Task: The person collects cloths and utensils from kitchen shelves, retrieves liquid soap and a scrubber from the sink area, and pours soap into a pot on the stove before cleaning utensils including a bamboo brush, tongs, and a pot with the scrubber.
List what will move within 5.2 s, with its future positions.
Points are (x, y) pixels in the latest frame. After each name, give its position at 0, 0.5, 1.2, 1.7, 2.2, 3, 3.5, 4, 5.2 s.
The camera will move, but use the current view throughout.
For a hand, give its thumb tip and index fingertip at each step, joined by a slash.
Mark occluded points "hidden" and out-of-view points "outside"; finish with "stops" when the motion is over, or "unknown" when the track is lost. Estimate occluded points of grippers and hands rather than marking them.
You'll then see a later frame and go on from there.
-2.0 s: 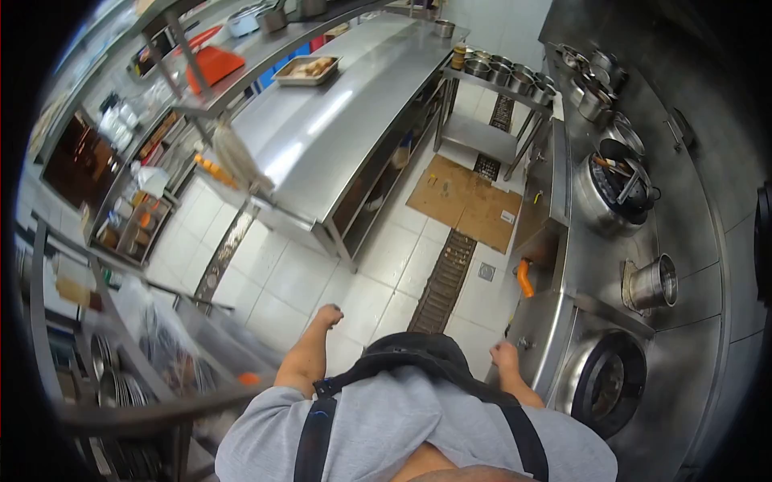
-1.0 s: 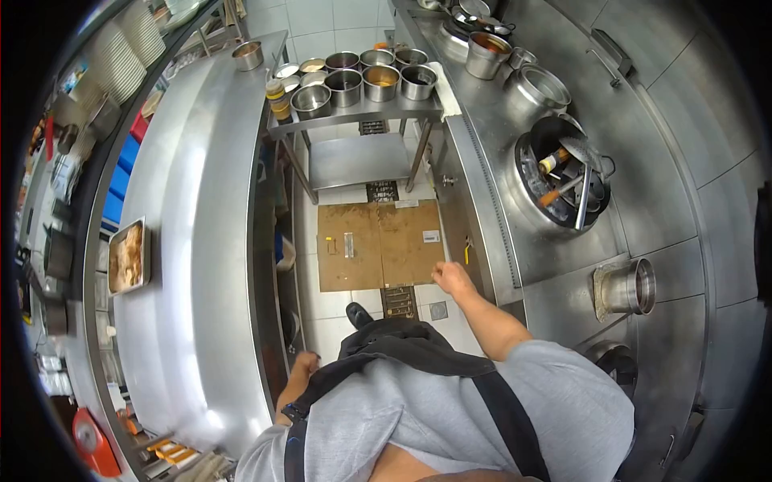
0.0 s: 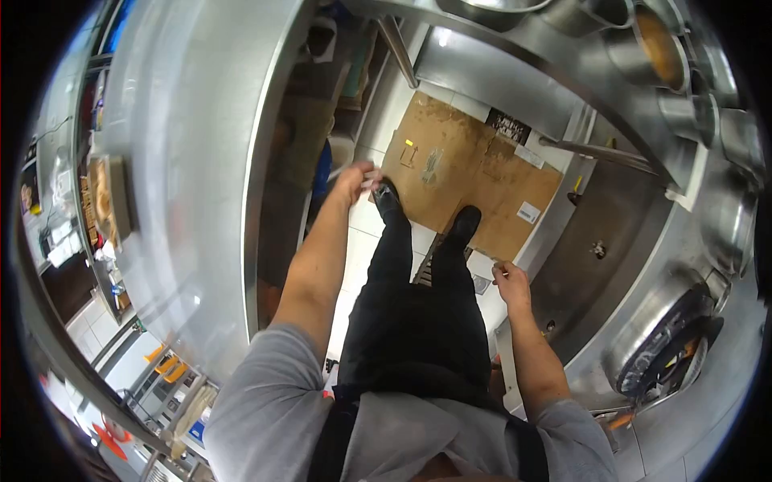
teal and brown cardboard sheet: (353, 80) (359, 66) (425, 145) (505, 217) (494, 235) (526, 335) (497, 324) (485, 319) (403, 251)
wide-rimmed steel basin: hidden hidden (354, 71) (354, 69) (383, 116) (250, 304) (179, 270) (188, 270) (188, 270)
bundle of red, pink and white cloths: hidden hidden hidden hidden (388, 115) (268, 247) (180, 254) (172, 258) (188, 342)
left hand: (370, 162)/(374, 164) (349, 97)/(353, 96) (450, 206)/(462, 208) (338, 92)/(343, 90) (385, 152)/(381, 149) (247, 352)/(234, 326) (195, 338)/(185, 321) (195, 293)/(142, 257) (186, 351)/(162, 348)
right hand: (497, 269)/(498, 268) (476, 240)/(477, 241) (452, 170)/(458, 166) (515, 248)/(521, 249) (507, 270)/(514, 270) (540, 326)/(545, 315) (527, 315)/(534, 301) (518, 311)/(529, 299) (466, 243)/(467, 226)

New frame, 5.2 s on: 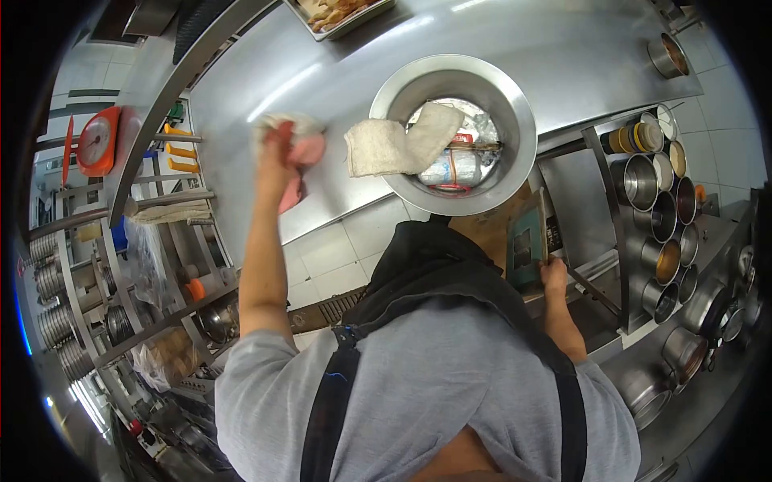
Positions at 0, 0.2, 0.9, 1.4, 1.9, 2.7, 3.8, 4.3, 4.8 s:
teal and brown cardboard sheet: (528, 241) (530, 242) (531, 260) (537, 262) (530, 294) (537, 280) (516, 288) (518, 294) (522, 299)
off-white towel: (401, 140) (401, 140) (319, 105) (291, 125) stops
small crumpled clear plastic bag: (475, 122) (475, 122) (475, 122) (486, 133) (450, 124) (513, 268) (549, 94) hidden hidden
left hand: (290, 157)/(273, 132) (302, 150)/(287, 121) (252, 104)/(254, 89) (482, 137)/(469, 127) (446, 96)/(436, 96) (505, 261)/(516, 245) (542, 90)/(540, 89) (423, 240)/(420, 252) (406, 181)/(402, 164)
right hand: (542, 263)/(545, 257) (544, 265)/(547, 258) (540, 281)/(546, 281) (547, 282)/(551, 280) (535, 312)/(539, 311) (538, 300)/(541, 299) (511, 307)/(511, 309) (519, 314)/(521, 316) (528, 316)/(530, 316)

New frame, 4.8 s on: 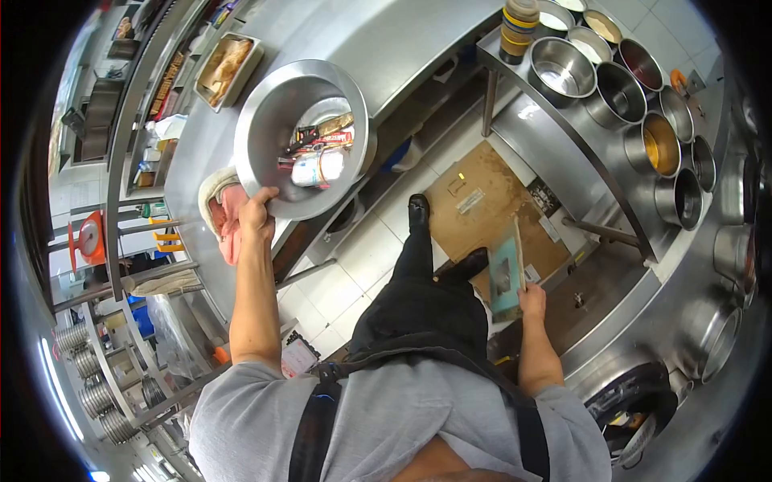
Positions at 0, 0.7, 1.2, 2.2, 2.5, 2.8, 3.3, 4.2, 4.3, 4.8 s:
teal and brown cardboard sheet: (505, 272) (512, 270) (470, 151) (462, 102) (465, 111) (465, 111) (465, 111) (465, 111) (465, 111) hidden
wide-rimmed steel basin: (303, 140) (454, 149) (452, 109) hidden hidden hidden hidden hidden hidden hidden
left hand: (275, 190)/(272, 178) (439, 174)/(435, 172) (430, 140)/(431, 147) (431, 115)/(432, 117) (422, 177)/(417, 178) (408, 243)/(412, 243) (371, 203)/(377, 194) (322, 240)/(324, 235) (316, 242)/(318, 234) (315, 319)/(315, 315)
right hand: (521, 290)/(526, 289) (521, 296)/(523, 297) (493, 184)/(496, 187) (515, 289)/(521, 293) (467, 317)/(471, 318) (501, 335)/(503, 335) (481, 348)/(486, 347) (494, 264)/(500, 264) (487, 247)/(494, 245) (292, 201)/(294, 195)

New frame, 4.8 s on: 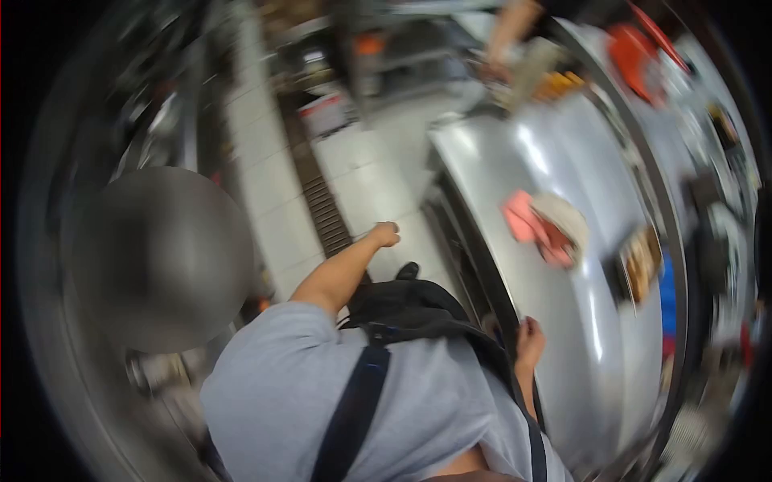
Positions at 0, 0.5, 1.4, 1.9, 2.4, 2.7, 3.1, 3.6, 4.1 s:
tall steel stockpot: hidden (146, 162) (146, 162) (143, 164) (121, 177) (112, 226) (154, 330) (203, 371) (171, 347)
left hand: (394, 239)/(395, 233) (311, 330)/(307, 332) (136, 219)/(141, 219) (131, 181)/(131, 182) (111, 207)/(110, 210) (101, 260)/(100, 264) (153, 362)/(154, 367) (201, 398)/(207, 406) (131, 204)/(129, 204)
right hand: (525, 325)/(527, 321) (423, 255)/(424, 249) (235, 156)/(239, 155) (143, 134)/(150, 134) (109, 147)/(114, 141) (92, 189)/(99, 180) (118, 296)/(122, 286) (135, 304)/(139, 299) (242, 102)/(247, 104)

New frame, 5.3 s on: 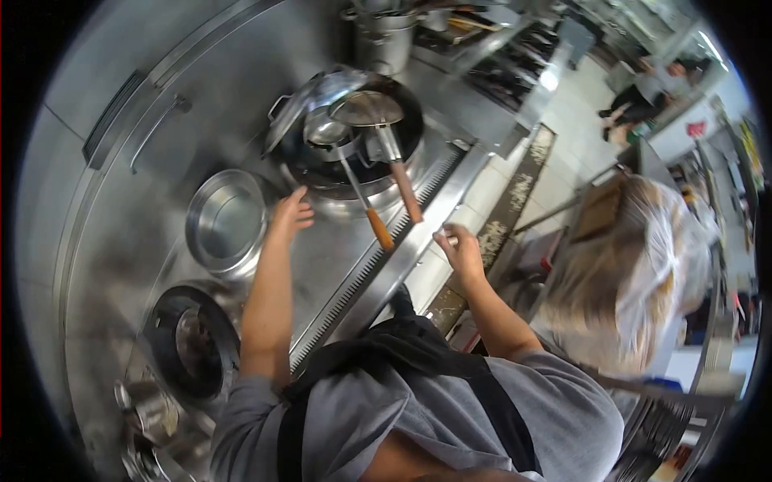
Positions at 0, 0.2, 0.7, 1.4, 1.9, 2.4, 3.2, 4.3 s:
black two-handled wok: (350, 135) (350, 135) (355, 138) (364, 177) (331, 277) (252, 364) (241, 401) (192, 350)
wire strainer with wooden handle: (376, 125) (376, 121) (374, 115) (389, 146) (347, 240) (256, 321) (227, 358) (174, 349)
steel ladle with orange handle: (345, 164) (345, 164) (347, 152) (373, 193) (333, 298) (266, 365) (237, 386) (201, 357)
round steel lid: (293, 113) (293, 113) (295, 118) (290, 135) stops
left hand: (304, 189)/(302, 198) (315, 176)/(314, 185) (327, 187)/(327, 184) (342, 241)/(339, 237) (301, 358)/(301, 352) (228, 429)/(231, 420) (225, 475)/(225, 463) (207, 428)/(203, 430)
right hand: (435, 236)/(446, 227) (402, 203)/(417, 175) (418, 177)/(423, 146) (459, 218)/(452, 183) (423, 322)/(417, 286) (348, 366)/(330, 335) (327, 366)/(299, 344) (227, 342)/(211, 321)

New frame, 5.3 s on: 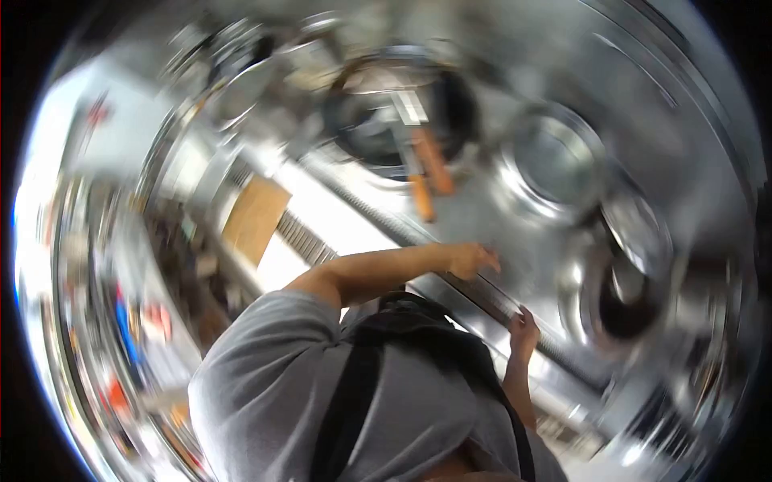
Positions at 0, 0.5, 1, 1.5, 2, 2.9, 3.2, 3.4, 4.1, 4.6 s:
bundle of red, pink and white cloths: hidden (160, 325) (160, 325) (160, 325) (160, 325) (160, 287) (153, 285) (146, 282) (151, 274) (172, 287)
off-white towel: hidden (153, 334) (153, 334) (153, 334) (153, 334) (145, 279) (136, 264) (134, 256) (136, 257) (160, 276)
left hand: (471, 272)/(500, 271) (282, 294)/(286, 280) (235, 333)/(233, 325) (187, 326)/(186, 330) (155, 342)/(168, 350) (148, 292)/(156, 283) (143, 263)/(155, 251) (134, 263)/(147, 255) (133, 254)/(143, 250) (157, 262)/(176, 264)
right hand: (516, 315)/(521, 307) (380, 265)/(393, 270) (286, 266)/(291, 258) (219, 226)/(223, 222) (138, 302)/(138, 296) (137, 281)/(138, 267) (133, 260)/(139, 242) (121, 270)/(128, 256) (125, 275)/(132, 274) (145, 299)/(148, 292)

